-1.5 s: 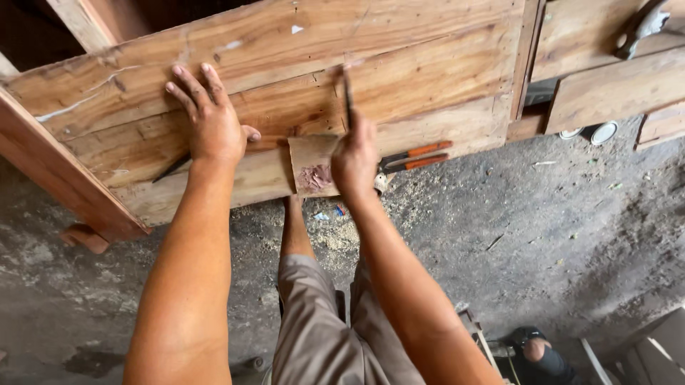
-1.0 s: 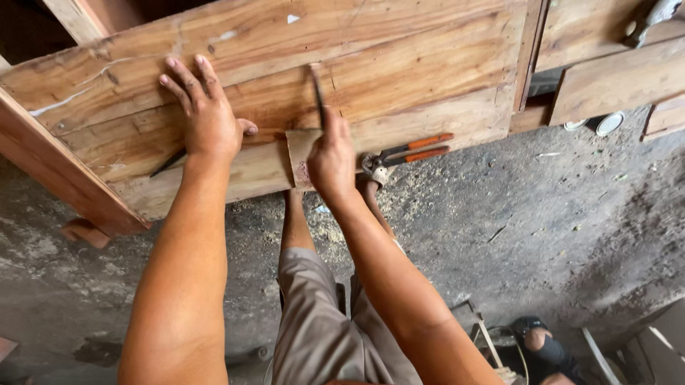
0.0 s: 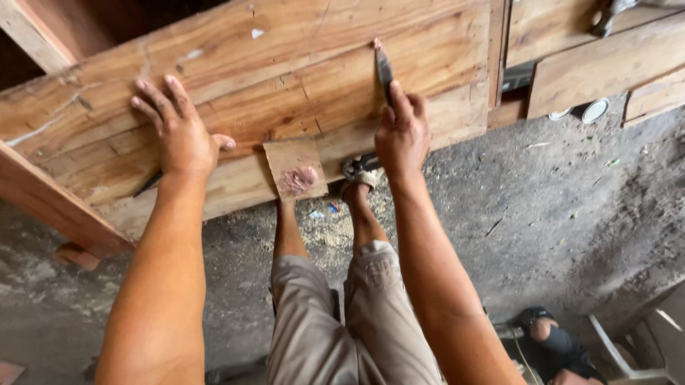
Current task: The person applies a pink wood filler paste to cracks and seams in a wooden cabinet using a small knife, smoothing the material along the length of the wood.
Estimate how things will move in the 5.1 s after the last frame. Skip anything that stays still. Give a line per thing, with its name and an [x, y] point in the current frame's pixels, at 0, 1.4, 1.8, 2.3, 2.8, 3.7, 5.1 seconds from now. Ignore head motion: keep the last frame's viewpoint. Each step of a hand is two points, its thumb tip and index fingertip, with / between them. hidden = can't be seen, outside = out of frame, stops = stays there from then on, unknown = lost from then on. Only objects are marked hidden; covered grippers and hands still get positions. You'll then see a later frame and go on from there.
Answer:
small knife with dark handle: [386, 88] [361, 97] [394, 84] [331, 102] [390, 94] [336, 106] [392, 98]
right hand: [387, 107]/[393, 82] [360, 115]/[361, 98] [385, 106]/[385, 88] [327, 129]/[334, 104] [391, 110]/[399, 84] [335, 136]/[334, 106] [377, 122]/[390, 88]

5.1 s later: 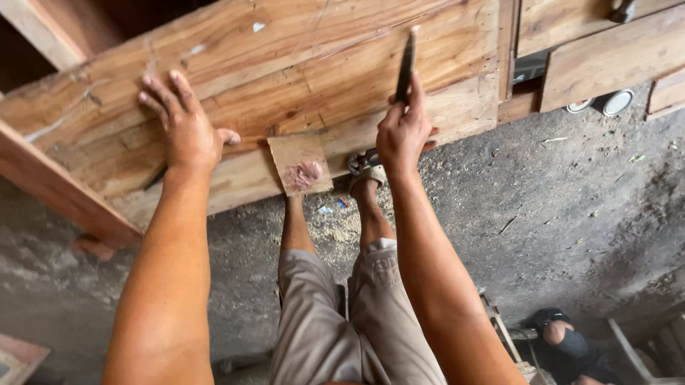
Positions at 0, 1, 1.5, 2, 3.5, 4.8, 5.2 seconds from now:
small knife with dark handle: [405, 77] [400, 64] [396, 48] [449, 40] [428, 42] [448, 41] [415, 51]
left hand: [243, 130]/[170, 65] [246, 125]/[175, 57] [248, 120]/[176, 51] [254, 120]/[179, 51] stops
right hand: [388, 104]/[401, 67] [392, 97]/[404, 62] [408, 82]/[413, 42] [442, 68]/[443, 44] [443, 68]/[442, 40] [449, 68]/[454, 39] [411, 82]/[419, 49]

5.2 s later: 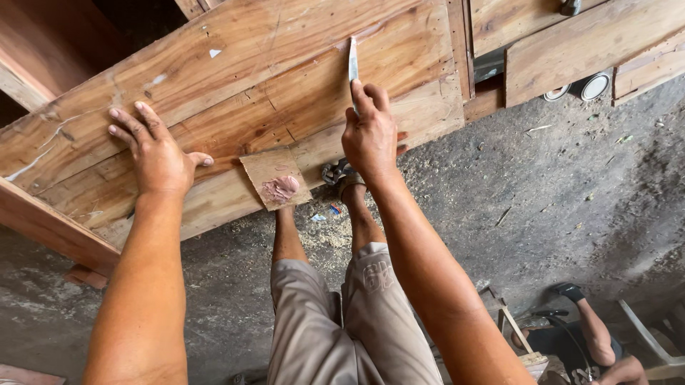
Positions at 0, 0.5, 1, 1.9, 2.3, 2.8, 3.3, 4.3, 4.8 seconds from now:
small knife with dark handle: [354, 81] [400, 70] [376, 79] [360, 77] [336, 84] [370, 77] [387, 62] [368, 72] [355, 80]
right hand: [356, 111]/[358, 79] [392, 95]/[393, 71] [382, 106]/[384, 73] [371, 102]/[366, 62] [361, 103]/[350, 71] [370, 92]/[365, 56] [379, 90]/[386, 59] [371, 93]/[379, 61] [360, 101]/[365, 70]

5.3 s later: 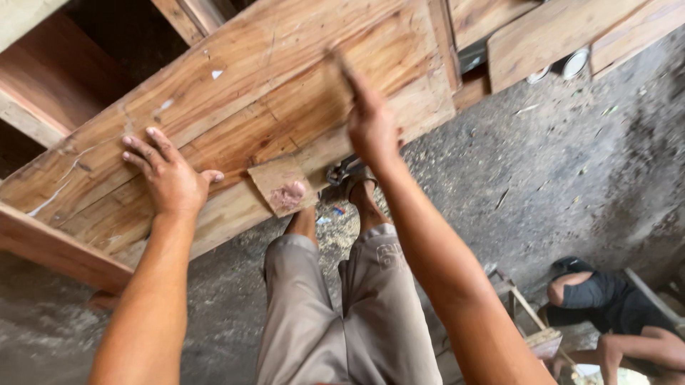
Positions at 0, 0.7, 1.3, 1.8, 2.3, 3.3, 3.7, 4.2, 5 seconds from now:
small knife with dark handle: [349, 78] [420, 48] [448, 0] [454, 4] [449, 10] outside outside [456, 8] [460, 2]
left hand: [224, 175]/[146, 133] [339, 92]/[258, 39] [341, 95]/[259, 44] [337, 98]/[265, 42] [341, 98]/[267, 41] stops
right hand: [359, 100]/[350, 68] [441, 60]/[427, 39] outside [479, 5]/[464, 7] [470, 0]/[454, 6] outside outside outside outside/[459, 1]

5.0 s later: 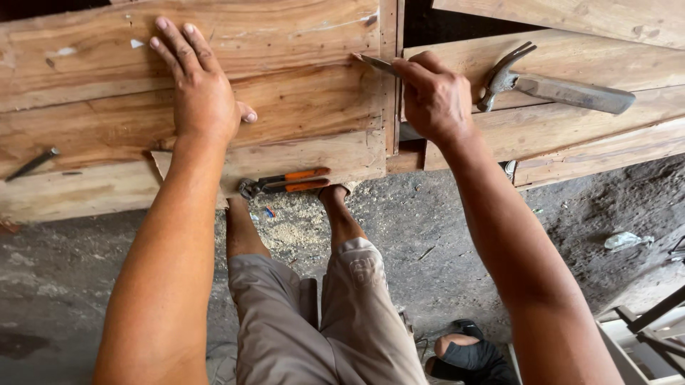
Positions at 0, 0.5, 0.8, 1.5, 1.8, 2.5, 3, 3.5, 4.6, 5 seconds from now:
small knife with dark handle: [390, 68] [402, 75] [406, 68] [396, 54] [354, 84] [188, 185] outside outside [116, 227] [239, 249]
dark metal nail punch: [32, 164] [32, 164] [32, 164] [32, 164] [32, 164] [32, 164] [39, 171] outside [77, 195] [66, 203]
left hand: [262, 111]/[183, 22] [262, 113]/[184, 22] [262, 112]/[186, 22] [259, 114]/[180, 29] [263, 114]/[212, 37] [18, 155]/outside outside outside [39, 209]/[28, 207] [62, 215]/[48, 213]
right hand: [408, 71]/[389, 67] [426, 58]/[406, 62] [435, 58]/[413, 64] [410, 55]/[394, 50] [372, 88]/[355, 87] [196, 195]/[189, 179] [22, 169]/outside [35, 168]/[6, 146] [131, 245]/[116, 219] [247, 266]/[244, 245]

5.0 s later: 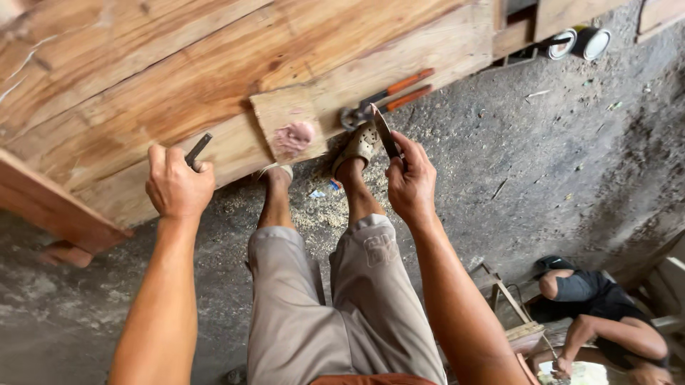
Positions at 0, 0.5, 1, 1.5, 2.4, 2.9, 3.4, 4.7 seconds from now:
small knife with dark handle: [387, 139] [511, 126] [438, 145] [335, 192] [329, 181] [187, 178] [121, 107] [176, 57]
left hand: [201, 156]/[189, 155] outside unknown
right hand: [399, 158]/[395, 131] [516, 147]/[516, 126] [445, 162]/[441, 144] [332, 194]/[327, 181] [321, 196]/[326, 176] [183, 197]/[191, 163] [114, 130]/[127, 103] [157, 91]/[171, 59]

